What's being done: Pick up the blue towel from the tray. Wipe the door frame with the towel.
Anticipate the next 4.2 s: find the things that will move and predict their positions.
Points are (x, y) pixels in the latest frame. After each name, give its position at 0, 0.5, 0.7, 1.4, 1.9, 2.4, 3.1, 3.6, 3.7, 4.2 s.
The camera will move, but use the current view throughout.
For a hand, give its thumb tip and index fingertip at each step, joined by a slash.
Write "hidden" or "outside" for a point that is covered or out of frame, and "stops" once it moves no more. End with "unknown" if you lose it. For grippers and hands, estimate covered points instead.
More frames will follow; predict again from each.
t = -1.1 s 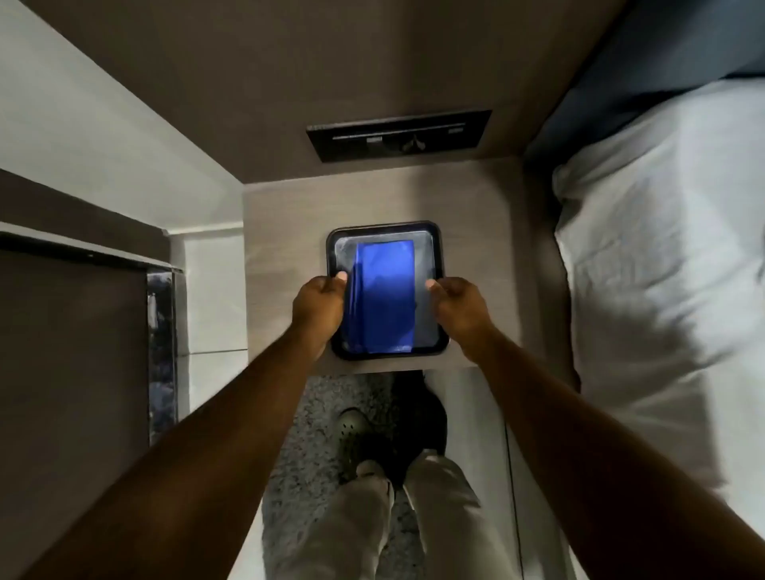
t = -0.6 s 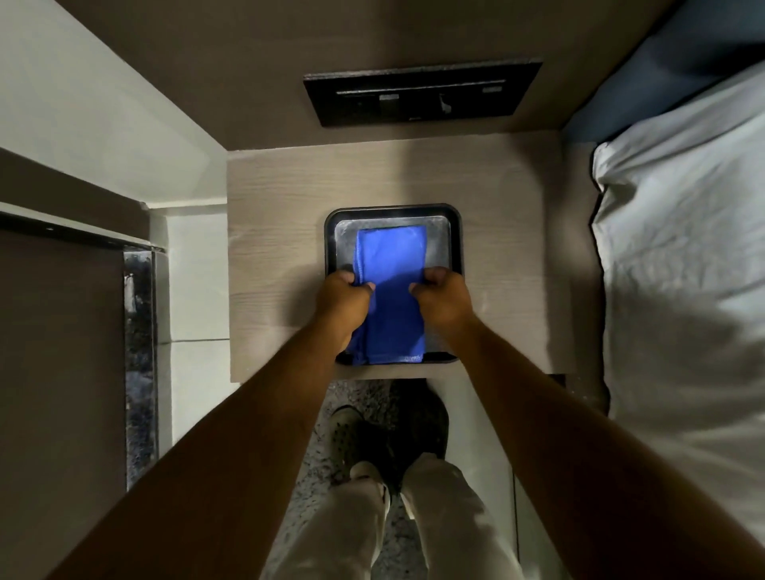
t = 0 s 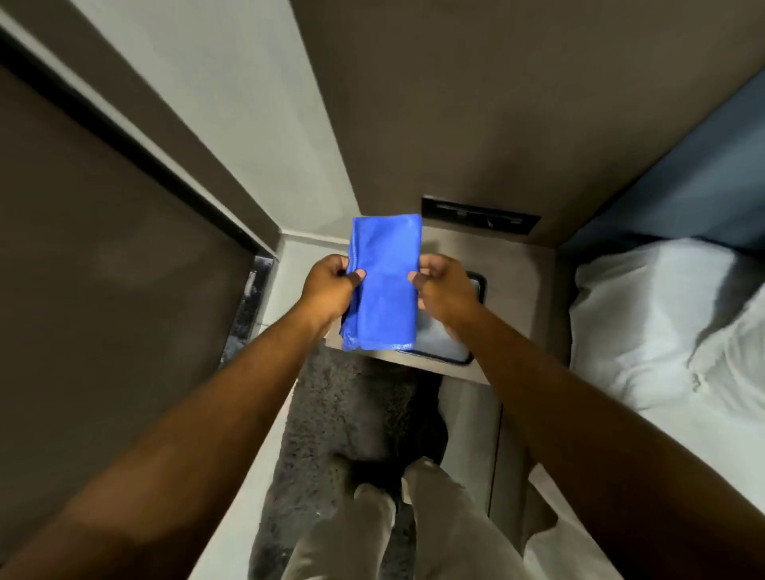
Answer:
folded blue towel: (384, 282) outside hidden hidden hidden hidden hidden hidden hidden hidden
left hand: (354, 270)/(357, 273) outside unknown
right hand: (409, 277)/(398, 278) outside unknown

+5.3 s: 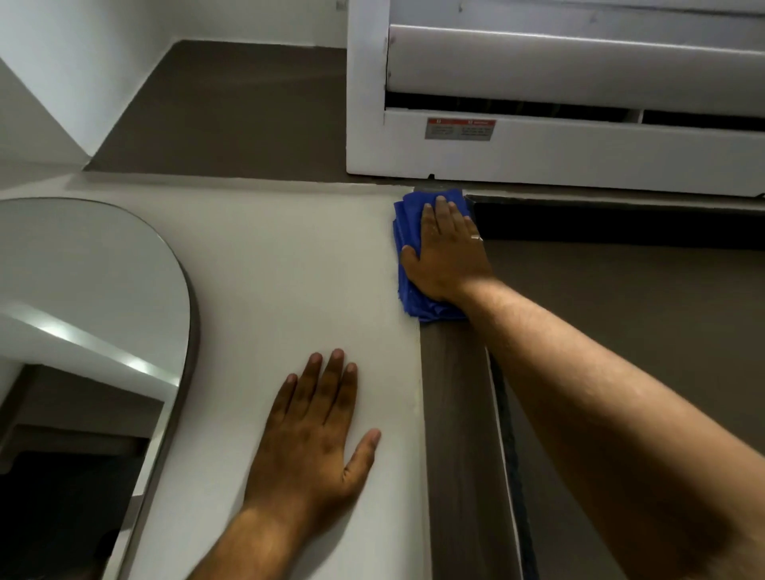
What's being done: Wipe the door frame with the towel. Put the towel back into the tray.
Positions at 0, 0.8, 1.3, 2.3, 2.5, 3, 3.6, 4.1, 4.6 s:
folded blue towel: (433, 252) (452, 399) outside outside outside hidden hidden hidden hidden
left hand: (375, 430)/(349, 361) (364, 517)/(328, 436) (345, 578)/(308, 489) outside outside unknown
right hand: (409, 246)/(432, 204) (420, 384)/(448, 325) outside/(469, 523) outside outside unknown

